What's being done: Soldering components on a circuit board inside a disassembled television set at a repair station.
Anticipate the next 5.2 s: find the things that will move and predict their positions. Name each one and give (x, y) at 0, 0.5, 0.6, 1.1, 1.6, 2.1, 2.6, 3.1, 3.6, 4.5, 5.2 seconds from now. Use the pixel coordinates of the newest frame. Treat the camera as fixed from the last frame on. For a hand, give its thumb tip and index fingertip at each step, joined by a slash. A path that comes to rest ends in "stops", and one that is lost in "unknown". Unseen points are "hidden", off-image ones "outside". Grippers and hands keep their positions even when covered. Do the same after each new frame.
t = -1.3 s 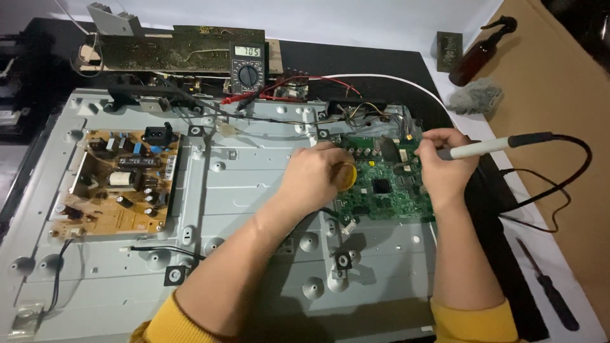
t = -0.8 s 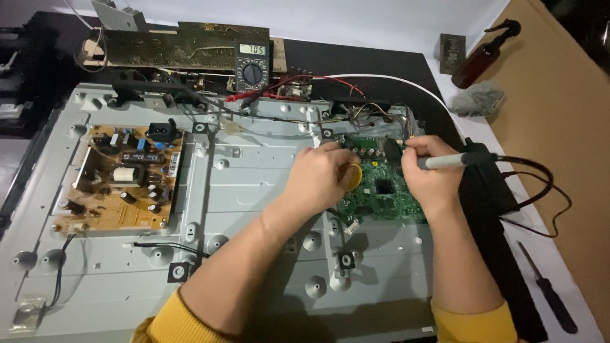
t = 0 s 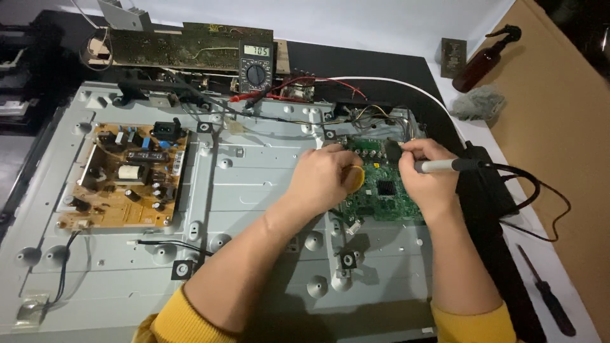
white-handled soldering iron: (430, 167) (433, 167) (448, 171) (466, 155) (466, 156) (449, 151) (457, 154) (457, 153) (458, 156) (458, 160) (451, 161)
yellow solder wire spool: (354, 178) (353, 178) (351, 175) (351, 176) (349, 177) (345, 174) (344, 169) (335, 162) stops
left hand: (353, 175)/(356, 166) (354, 173)/(355, 165) (350, 171)/(353, 163) (351, 170)/(352, 162) (349, 166)/(352, 163) (349, 167)/(351, 164) (343, 158)/(348, 159) (335, 152)/(338, 149) (335, 156)/(337, 151) stops
right hand: (410, 151)/(404, 147) (412, 152)/(404, 147) (421, 149)/(417, 146) (413, 153)/(413, 146) (420, 152)/(413, 151) (413, 152)/(407, 149) (421, 145)/(418, 140) (418, 143)/(415, 140) (420, 141)/(419, 140) (421, 140)/(422, 138) (415, 142)/(414, 141)

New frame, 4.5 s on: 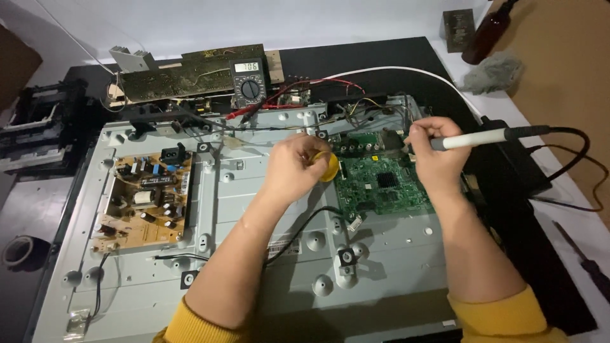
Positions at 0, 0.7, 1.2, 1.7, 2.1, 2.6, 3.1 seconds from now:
white-handled soldering iron: (456, 142) (449, 144) (442, 145) stops
right hand: (414, 128)/(415, 125) (407, 130)/(407, 129) (400, 132)/(400, 130) stops

